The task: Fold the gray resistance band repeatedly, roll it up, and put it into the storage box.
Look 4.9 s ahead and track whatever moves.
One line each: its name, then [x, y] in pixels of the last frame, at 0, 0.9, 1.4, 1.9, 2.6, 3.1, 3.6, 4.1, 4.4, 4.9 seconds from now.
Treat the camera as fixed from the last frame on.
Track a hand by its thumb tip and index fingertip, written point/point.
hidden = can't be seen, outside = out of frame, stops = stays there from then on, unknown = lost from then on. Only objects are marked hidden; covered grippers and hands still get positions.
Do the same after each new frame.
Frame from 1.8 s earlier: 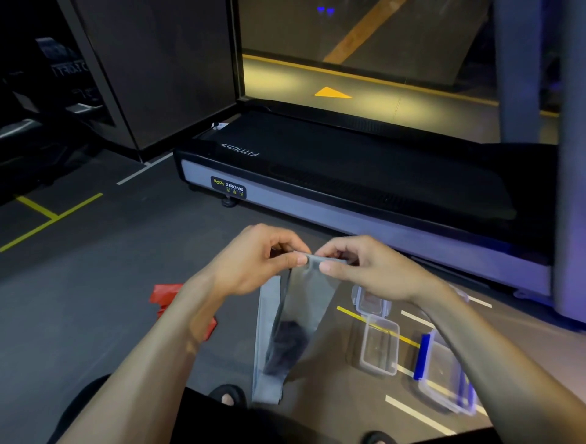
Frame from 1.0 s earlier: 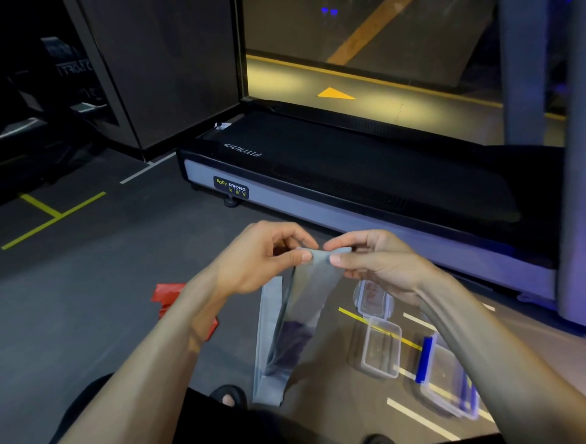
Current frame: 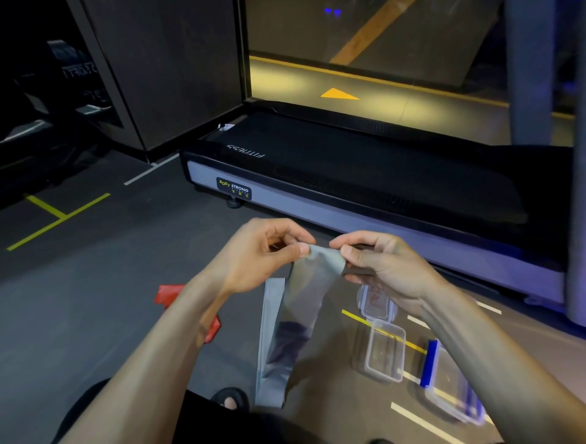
gray resistance band: [299, 311] [304, 312] [310, 310] [306, 310] [312, 309] [324, 314] [319, 312] [323, 312] [328, 312] [321, 309]
left hand: [306, 249]/[312, 245] [312, 248]/[319, 239] [313, 253]/[316, 246] [311, 247]/[316, 250] [324, 253]/[327, 244] [332, 260]/[338, 243] [328, 255]/[330, 253] [332, 259]/[337, 249] [333, 262]/[336, 243] [333, 254]/[336, 248]
right hand: [338, 251]/[330, 248] [335, 256]/[329, 252] [337, 255]/[333, 250] [334, 256]/[334, 250] [343, 257]/[336, 258] [340, 253]/[344, 259] [341, 250]/[340, 268] [337, 257]/[340, 261] [345, 252]/[346, 260] [346, 249]/[347, 265]

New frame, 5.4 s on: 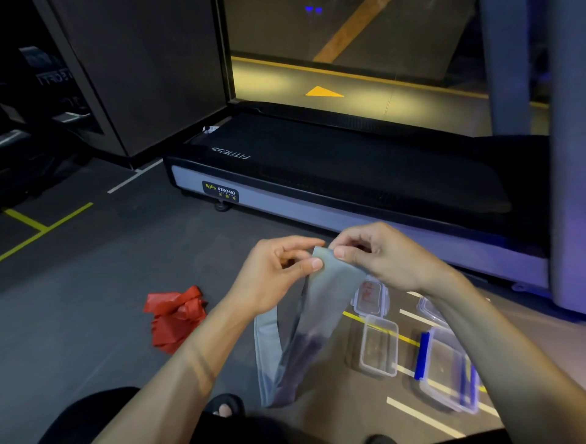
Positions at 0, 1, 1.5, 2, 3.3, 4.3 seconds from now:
gray resistance band: [318, 311] [322, 303] [324, 300] [330, 305] [337, 300] [337, 304]
left hand: [321, 262]/[323, 242] [322, 260]/[330, 258] [323, 241]/[311, 270] [330, 240]/[327, 265] [336, 241]/[338, 266] [344, 254]/[348, 259]
right hand: [333, 251]/[329, 260] [332, 239]/[334, 240] [336, 233]/[338, 236] [341, 237]/[342, 248] [354, 232]/[345, 237] [351, 251]/[351, 250]

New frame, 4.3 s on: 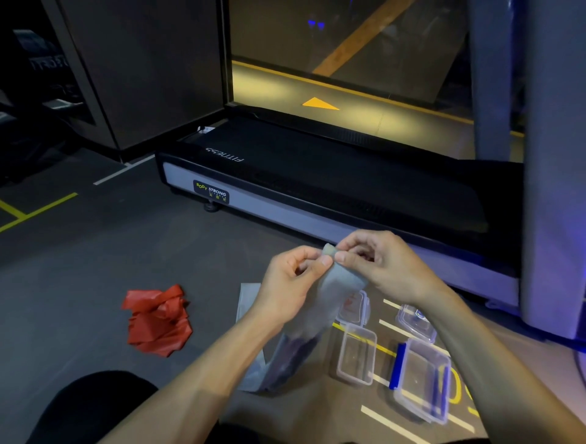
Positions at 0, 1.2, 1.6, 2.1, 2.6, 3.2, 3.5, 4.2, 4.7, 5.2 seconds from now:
left hand: [328, 260]/[332, 264] [322, 255]/[328, 251] [325, 262]/[329, 249] [323, 260]/[331, 254] [325, 257]/[328, 263] [331, 260]/[340, 278] [328, 259]/[333, 275] [326, 253]/[330, 266] [326, 257]/[333, 270] [328, 254]/[327, 270]
right hand: [335, 257]/[335, 256] [329, 252]/[330, 261] [332, 261]/[333, 256] [336, 256]/[337, 255] [328, 266]/[333, 264] [341, 256]/[344, 257] [339, 255]/[337, 262] [328, 260]/[331, 252] [339, 251]/[338, 244] [336, 249]/[334, 252]

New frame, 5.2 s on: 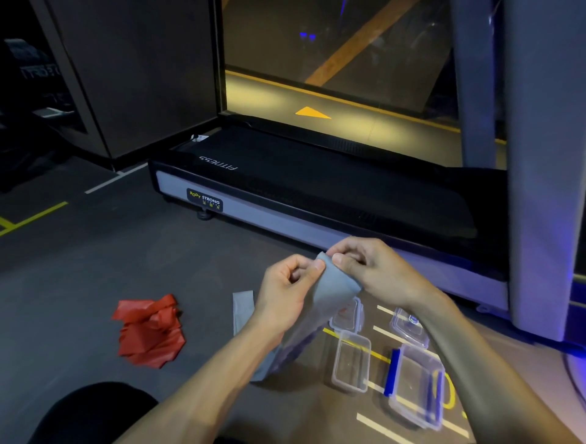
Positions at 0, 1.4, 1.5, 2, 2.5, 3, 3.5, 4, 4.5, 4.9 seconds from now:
gray resistance band: [315, 309] [313, 287] [313, 275] [295, 262] [286, 283] [297, 267] [305, 287] [294, 232] [258, 158] [288, 175]
left hand: [320, 262]/[320, 277] [308, 266]/[301, 247] [298, 267]/[288, 256] [272, 248]/[265, 239] [277, 230]/[261, 223] [276, 165]/[250, 146] [298, 189]/[273, 192] [287, 169]/[267, 165] [261, 76]/[260, 73] [263, 191]/[260, 190]
right hand: [328, 257]/[326, 259] [334, 217]/[330, 209] [330, 199]/[327, 192] [304, 103]/[306, 95] outside unknown

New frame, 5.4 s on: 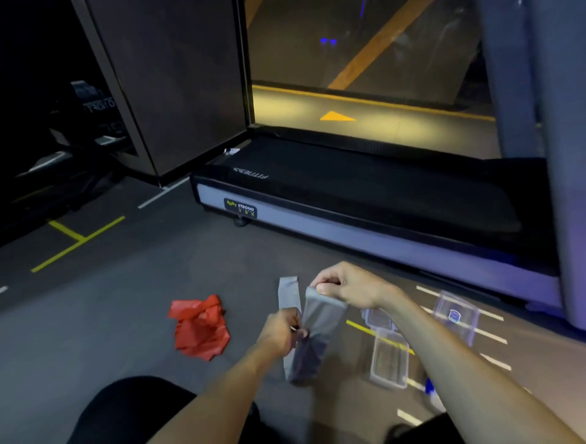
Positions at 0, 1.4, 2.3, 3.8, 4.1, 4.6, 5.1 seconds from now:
gray resistance band: [317, 330] [324, 303] [323, 305] [327, 297] stops
left hand: [294, 337]/[296, 333] [319, 279]/[323, 273] [320, 275]/[322, 271] [322, 280]/[325, 283] [324, 278]/[325, 280] [324, 278]/[325, 279] [326, 279]/[327, 285]
right hand: [320, 288]/[314, 293] [327, 274]/[329, 267] [329, 267]/[328, 280] [332, 267]/[332, 264] [335, 265]/[335, 268] [334, 270]/[332, 280] [333, 273]/[332, 266]

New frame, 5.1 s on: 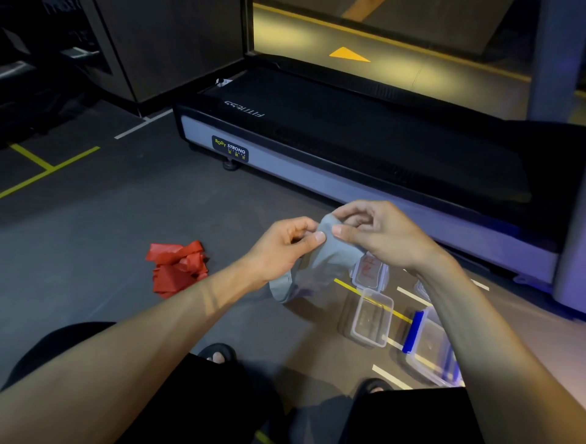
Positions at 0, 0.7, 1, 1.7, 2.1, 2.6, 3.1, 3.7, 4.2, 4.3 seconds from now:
right hand: [331, 229]/[330, 220] [337, 223]/[329, 237] [324, 229]/[327, 236] [334, 225]/[335, 228] [326, 231]/[329, 238] [338, 226]/[335, 224] [339, 225]/[328, 232] [325, 228]/[321, 225] [334, 225]/[331, 222] [336, 224]/[329, 224]

